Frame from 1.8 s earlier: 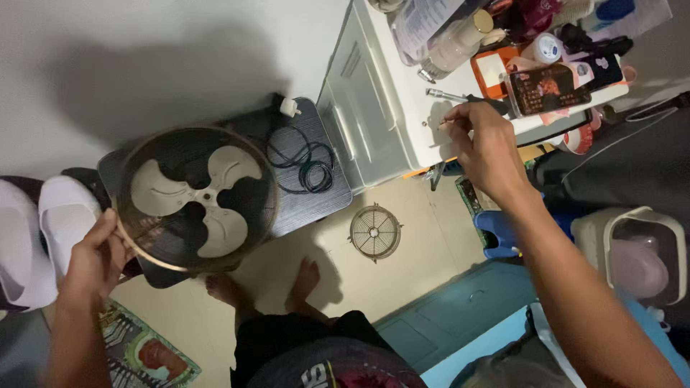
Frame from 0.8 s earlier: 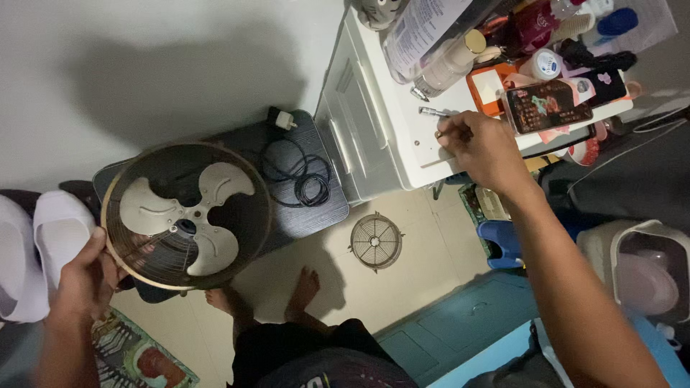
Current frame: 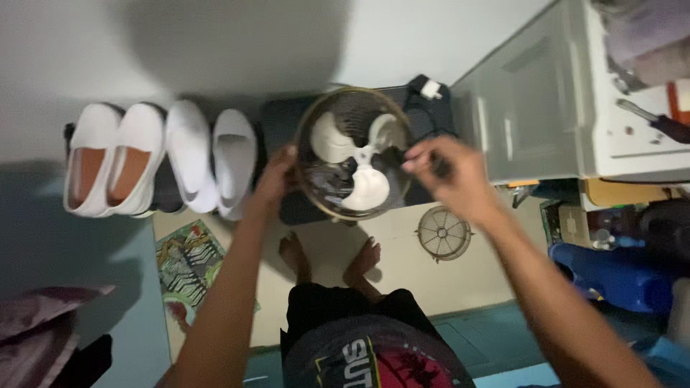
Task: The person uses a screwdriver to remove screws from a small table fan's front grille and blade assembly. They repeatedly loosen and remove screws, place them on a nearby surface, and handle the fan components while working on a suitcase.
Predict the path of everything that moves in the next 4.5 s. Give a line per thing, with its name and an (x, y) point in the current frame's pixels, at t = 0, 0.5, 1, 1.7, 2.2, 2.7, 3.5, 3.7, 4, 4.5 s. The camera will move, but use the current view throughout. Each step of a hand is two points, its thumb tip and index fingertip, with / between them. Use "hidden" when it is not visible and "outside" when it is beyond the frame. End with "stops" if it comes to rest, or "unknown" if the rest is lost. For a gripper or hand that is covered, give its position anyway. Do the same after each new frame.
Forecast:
small silver nut: (406, 161) (309, 166) hidden hidden hidden (327, 169) (411, 142) (445, 151) (561, 156) outside
right hand: (408, 167)/(411, 155) (312, 170)/(319, 160) (314, 163)/(323, 166) (312, 165)/(324, 167) (315, 163)/(321, 166) (325, 167)/(330, 172) (426, 146)/(422, 148) (460, 158)/(460, 147) (560, 167)/(576, 146) outside

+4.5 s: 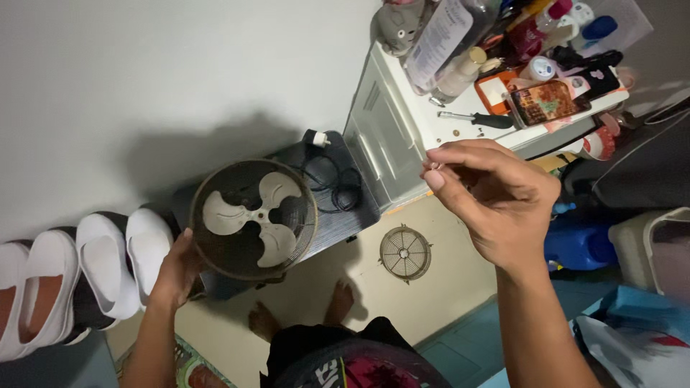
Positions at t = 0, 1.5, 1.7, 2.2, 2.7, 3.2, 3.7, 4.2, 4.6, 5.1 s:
small table fan with white blades: (256, 219) (258, 216) (256, 215) (252, 219) (248, 225) (242, 229) stops
small silver nut: (433, 166) (436, 178) (439, 177) (419, 159) (462, 148) (460, 134) (446, 133) stops
left hand: (189, 229)/(208, 222) (192, 225)/(213, 226) (191, 224)/(213, 223) (185, 233)/(201, 233) (179, 238)/(199, 240) (175, 244)/(194, 238) (175, 244)/(196, 240) (175, 242)/(195, 240) (172, 242)/(195, 240) (169, 242)/(192, 239)
right hand: (433, 174)/(437, 156) (443, 193)/(432, 174) (447, 191)/(435, 169) (417, 167)/(421, 144) (461, 152)/(465, 143) (463, 136)/(470, 121) (447, 140)/(449, 126) (464, 138)/(468, 121) (453, 141)/(460, 127) (455, 135)/(458, 127)

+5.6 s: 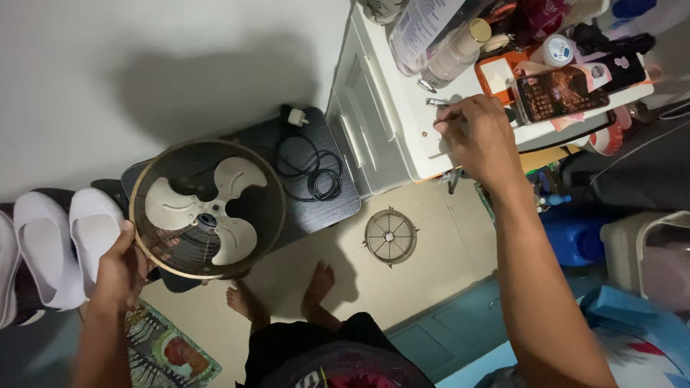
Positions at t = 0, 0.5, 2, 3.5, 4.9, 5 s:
small table fan with white blades: (209, 209) (214, 211) (225, 195) (206, 194) (220, 221) (220, 221)
small silver nut: (437, 123) (447, 106) (184, 227) (189, 222) outside outside
small metal screw: hidden hidden hidden (180, 222) outside outside
left hand: (127, 226)/(154, 225) (135, 229)/(163, 224) (187, 220)/(191, 209) (173, 222)/(175, 217) outside outside
right hand: (440, 127)/(444, 117) (447, 112)/(456, 98) (181, 234)/(188, 230) (188, 229)/(189, 219) outside outside

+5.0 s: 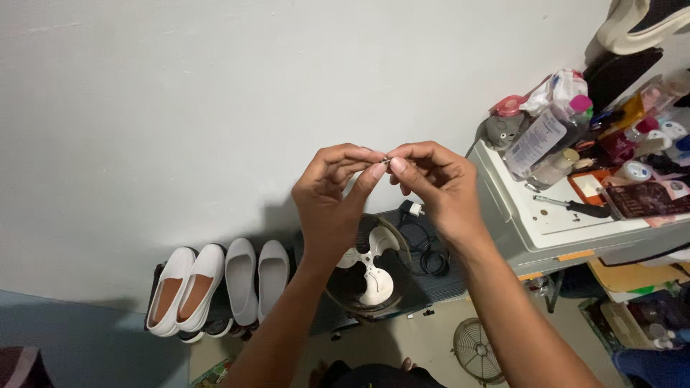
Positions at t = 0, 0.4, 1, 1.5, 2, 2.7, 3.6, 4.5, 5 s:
small silver nut: (388, 161) (391, 157) (400, 160) (407, 163) (461, 182) (559, 242) hidden (540, 241) (523, 224)
small metal screw: (384, 162) (388, 159) (395, 162) (401, 164) (437, 188) (560, 236) hidden hidden hidden
left hand: (378, 168)/(368, 154) (381, 165)/(374, 149) (387, 169)/(387, 151) (396, 170)/(385, 156) (429, 191)/(431, 177) (561, 238)/(546, 228) (550, 231)/(548, 222) (538, 246)/(539, 235) (539, 239)/(529, 234)
right hand: (396, 163)/(392, 159) (398, 163)/(393, 158) (410, 163)/(400, 160) (416, 168)/(413, 158) (469, 189)/(467, 179) (584, 256)/(579, 239) (559, 237)/(557, 234) (558, 244)/(553, 231) (562, 220)/(560, 220)

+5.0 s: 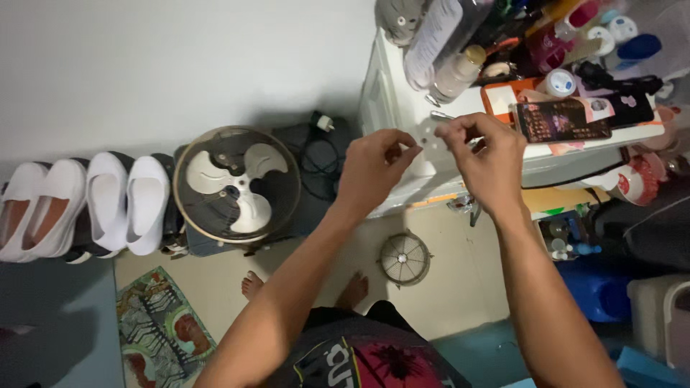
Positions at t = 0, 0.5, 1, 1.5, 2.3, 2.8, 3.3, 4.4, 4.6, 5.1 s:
small table fan with white blades: (237, 185) (237, 185) (237, 185) (228, 177) (224, 173) (227, 175) (230, 177) (221, 174) (222, 174) (236, 177)
left hand: (416, 151)/(408, 144) (152, 127)/(152, 136) (206, 202)/(202, 189) (198, 182)/(212, 182) (199, 198)/(189, 165) (146, 153)/(185, 157) (203, 132)/(222, 138) (198, 143)/(217, 150) (202, 141)/(216, 154) (204, 145)/(219, 153)
right hand: (449, 128)/(449, 128) (229, 128)/(233, 116) (245, 196)/(268, 178) (241, 227)/(290, 197) (246, 215)/(280, 196) (254, 199)/(284, 188) (259, 200)/(293, 193) (284, 224)/(308, 220) (284, 224)/(309, 221) (252, 217)/(294, 209)

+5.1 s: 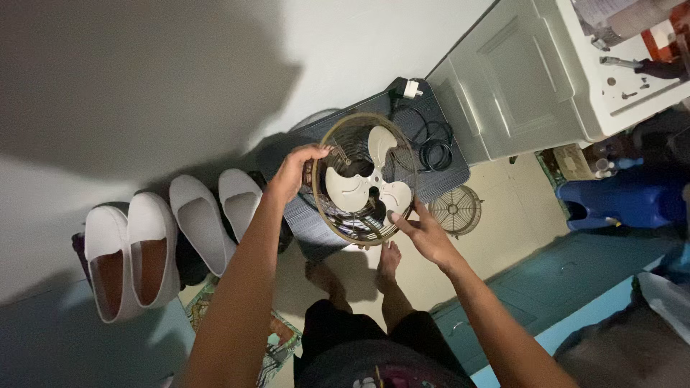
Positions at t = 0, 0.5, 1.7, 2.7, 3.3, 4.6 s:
black-handled screwdriver: (640, 66) (640, 66) (640, 66) (640, 66) (620, 66) (494, 80)
left hand: (321, 151)/(330, 156) (322, 150)/(333, 155) (336, 126)/(332, 150) (338, 130)/(324, 142) (446, 138)/(440, 126) (336, 135)/(330, 144)
right hand: (393, 215)/(415, 197) (387, 227)/(413, 199) (386, 224)/(417, 194) (580, 119)/(576, 100) (663, 79)/(655, 61) (522, 82)/(509, 75)

